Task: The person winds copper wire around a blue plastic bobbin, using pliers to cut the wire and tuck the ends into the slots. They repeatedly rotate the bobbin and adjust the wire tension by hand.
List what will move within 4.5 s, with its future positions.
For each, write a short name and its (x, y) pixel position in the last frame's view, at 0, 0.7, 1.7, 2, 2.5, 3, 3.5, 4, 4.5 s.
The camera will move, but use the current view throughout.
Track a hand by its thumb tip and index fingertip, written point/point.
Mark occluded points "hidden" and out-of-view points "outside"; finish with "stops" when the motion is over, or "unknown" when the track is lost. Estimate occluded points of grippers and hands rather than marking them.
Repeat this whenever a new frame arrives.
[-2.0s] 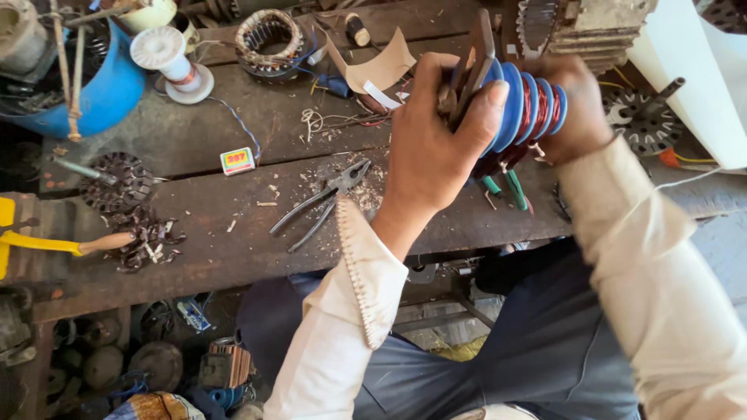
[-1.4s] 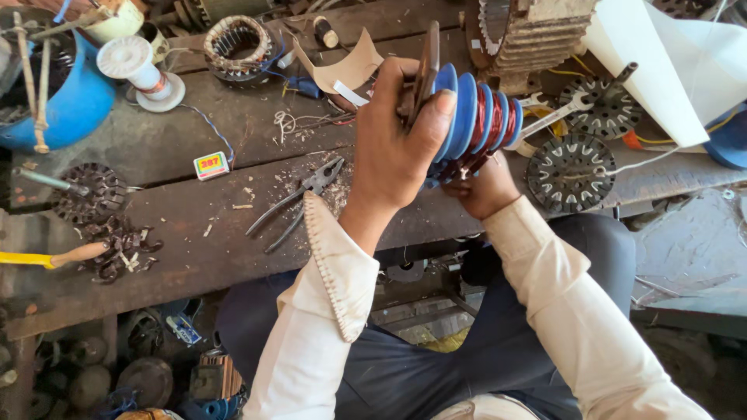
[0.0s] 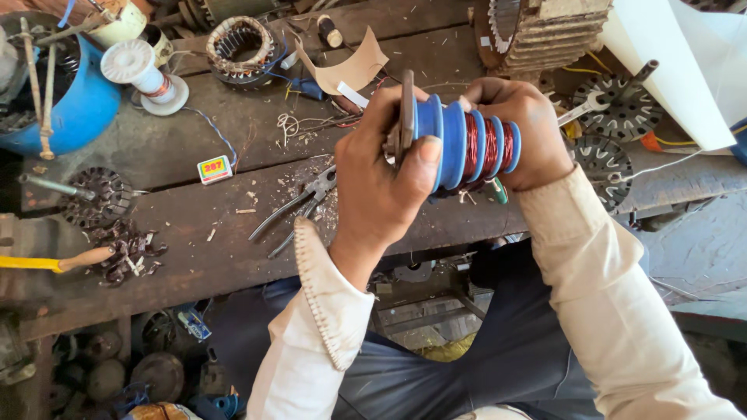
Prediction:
blue stepped bobbin with copper wire: (459, 146) (425, 140) (428, 139) (400, 126) (413, 129) (417, 125) (412, 120) (409, 127) (402, 111)
left hand: (443, 139)/(421, 110) (393, 137)/(384, 112) (390, 130)/(401, 96) (364, 100)/(375, 70) (392, 122)/(388, 92) (415, 172)/(368, 115) (446, 167)/(434, 154) (436, 169)/(433, 162) (433, 157)/(428, 152)
right hand: (460, 138)/(460, 130) (453, 253)/(460, 256) (456, 129)/(431, 123) (433, 170)/(428, 152) (441, 193)/(426, 164) (411, 195)/(430, 141) (414, 183)/(425, 144) (411, 190)/(424, 149) (501, 202)/(516, 170)

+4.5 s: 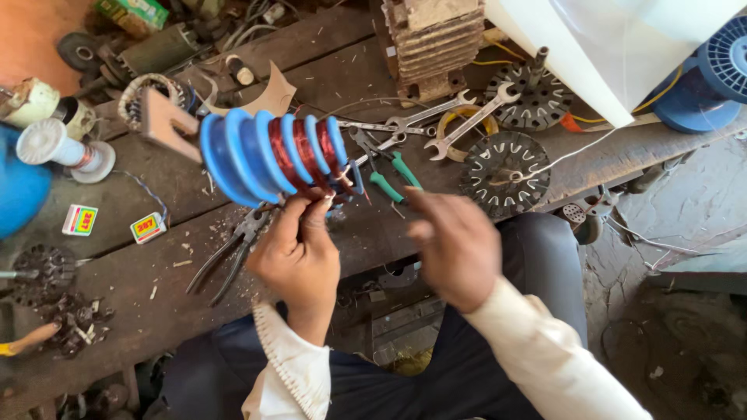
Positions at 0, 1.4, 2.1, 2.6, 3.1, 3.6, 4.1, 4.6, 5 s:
blue stepped bobbin with copper wire: (275, 156) (296, 149) (274, 161) (272, 162) (285, 158) (289, 169) (295, 171) (297, 175) (295, 177)
white string: (570, 155) (592, 146) (406, 145) (400, 141) stops
left hand: (321, 194)/(313, 190) (325, 199)/(311, 198) (317, 198)/(303, 197) (315, 197)/(301, 194) (316, 201)/(307, 193) (322, 213)/(319, 198) (320, 216)/(315, 198) (325, 217)/(321, 203) (324, 217)/(315, 201)
right hand: (408, 223)/(414, 189) (521, 175)/(516, 174) (352, 202)/(345, 191) (335, 197)/(339, 189) (335, 203)/(336, 196) (335, 209)/(333, 199) (341, 211)/(338, 202) (348, 203)/(353, 200) (343, 207)/(345, 200)

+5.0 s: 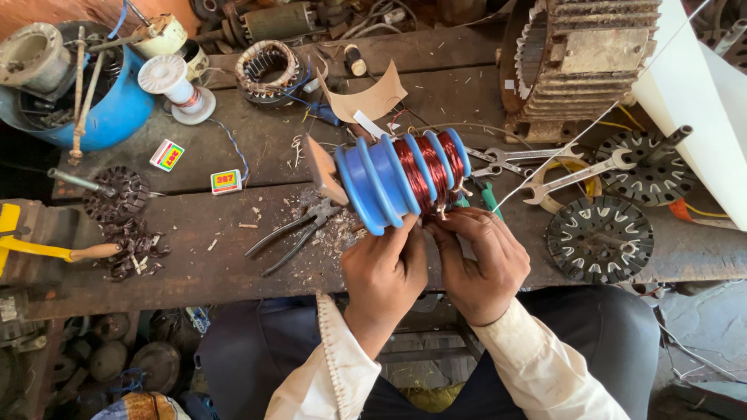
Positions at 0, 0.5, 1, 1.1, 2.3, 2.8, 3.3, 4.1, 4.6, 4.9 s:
blue stepped bobbin with copper wire: (403, 178) (389, 165) (410, 183) (410, 178) (394, 207) (398, 198) (395, 197) (385, 207) (405, 193) (406, 197)
white string: (530, 178) (536, 190) (538, 187) (541, 185) (563, 189) (566, 192) (561, 191) (545, 191) (535, 176) (540, 188)
left hand: (415, 224)/(416, 207) (404, 227)/(400, 211) (425, 262)/(422, 253) (429, 266)/(429, 259) (429, 247)/(414, 272) (420, 249)/(444, 222) (436, 246)/(445, 221) (429, 250)/(436, 227) (449, 252)/(442, 225) (438, 244)/(431, 240)
right hand: (438, 221)/(448, 216) (433, 235)/(433, 226) (435, 239)/(439, 232) (429, 238)/(445, 229) (438, 251)/(443, 242) (448, 263)/(450, 254) (459, 273)/(465, 259) (459, 252)/(446, 234) (456, 236)/(445, 240) (455, 241)/(447, 240)

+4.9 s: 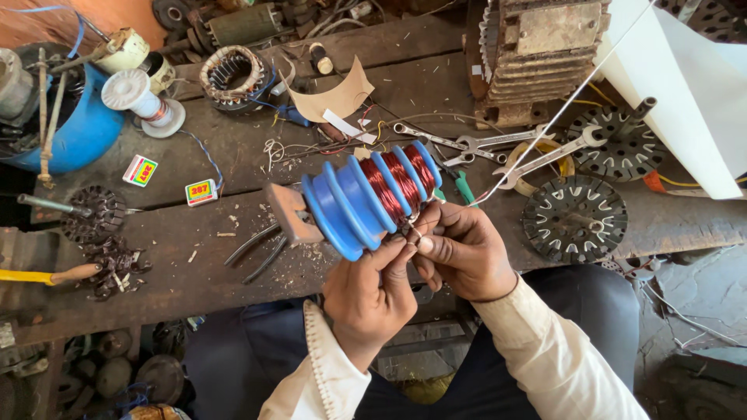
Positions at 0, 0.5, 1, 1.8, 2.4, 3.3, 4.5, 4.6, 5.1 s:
blue stepped bobbin with copper wire: (371, 198) (387, 201) (363, 189) (422, 178) (388, 223) (395, 218) (405, 227) (403, 223) (401, 218)
white string: (504, 178) (516, 207) (515, 204) (531, 182) (491, 203) (488, 174) (485, 182) (484, 180) (460, 188)
left hand: (405, 243)/(396, 241) (383, 243)/(386, 230) (356, 234)/(346, 237) (399, 237)/(394, 237) (381, 209)/(380, 211) (406, 212)/(395, 208) (397, 232)/(393, 230) (399, 229)/(395, 223) (455, 291)/(458, 258)
right hand: (426, 238)/(419, 238) (427, 243)/(432, 234) (415, 261)/(415, 251) (419, 240)/(443, 181) (403, 224)/(408, 205) (408, 226)/(408, 211) (427, 232)/(425, 230) (428, 232)/(425, 231) (431, 264)/(400, 226)

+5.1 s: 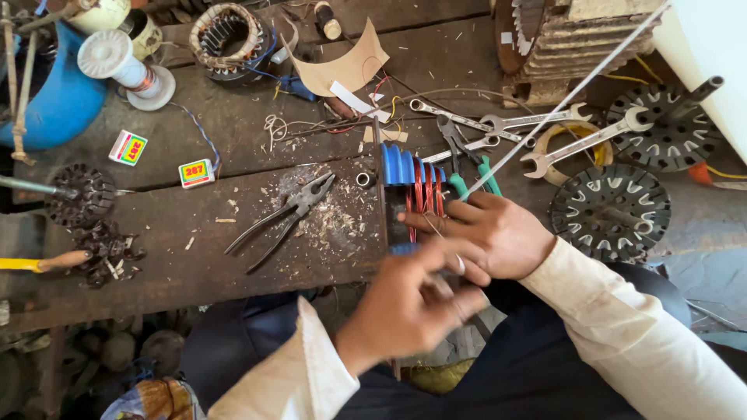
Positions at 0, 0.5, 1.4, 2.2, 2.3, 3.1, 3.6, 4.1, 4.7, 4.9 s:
white string: (484, 178) (479, 189) (493, 173) (497, 183) (505, 189) (505, 190) (477, 206) (525, 194) (473, 195) (455, 187)
left hand: (479, 299)/(482, 261) (463, 301)/(463, 291) (423, 219)/(439, 194) (417, 209)/(413, 203) (419, 204)/(406, 201) (421, 218)/(423, 213) (401, 211)/(391, 210) (405, 198)/(400, 198) (422, 205)/(421, 206) (422, 203)/(421, 201)
right hand: (446, 258)/(413, 217) (446, 245)/(435, 239) (460, 239)/(440, 222) (452, 248)/(432, 229) (451, 241)/(432, 223) (424, 212)/(412, 187) (447, 220)/(446, 211) (444, 214)/(444, 202) (455, 258)/(436, 242) (442, 273)/(423, 254)

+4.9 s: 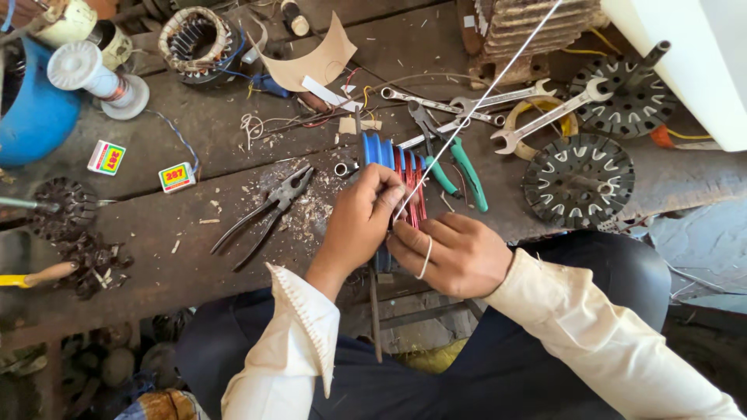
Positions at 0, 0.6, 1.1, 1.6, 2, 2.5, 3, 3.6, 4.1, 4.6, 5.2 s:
white string: (430, 169) (443, 142) (449, 155) (444, 144) (444, 153) (472, 178) (433, 232) (448, 263) stops
green-handled cutting pliers: (442, 149) (442, 149) (442, 149) (441, 148) (455, 160) (526, 202) (440, 295) (542, 354) (403, 273) stops
left hand: (399, 188)/(399, 186) (399, 195)/(400, 175) (384, 182)/(378, 165) (380, 184)/(366, 153) (390, 204)/(388, 185) (384, 201)/(381, 195) (378, 197)/(377, 191) (384, 198)/(370, 174) (383, 198)/(370, 179) (385, 201)/(372, 192) (382, 198)/(362, 197)
right hand: (422, 255)/(400, 236) (477, 158)/(476, 120) (461, 186)/(464, 178) (431, 188)/(455, 159) (452, 193)/(472, 154) (518, 239)/(515, 220) (450, 326)/(425, 311) (515, 378)/(507, 334) (413, 255)/(390, 279) (413, 247)/(402, 276) (415, 249)/(408, 276)

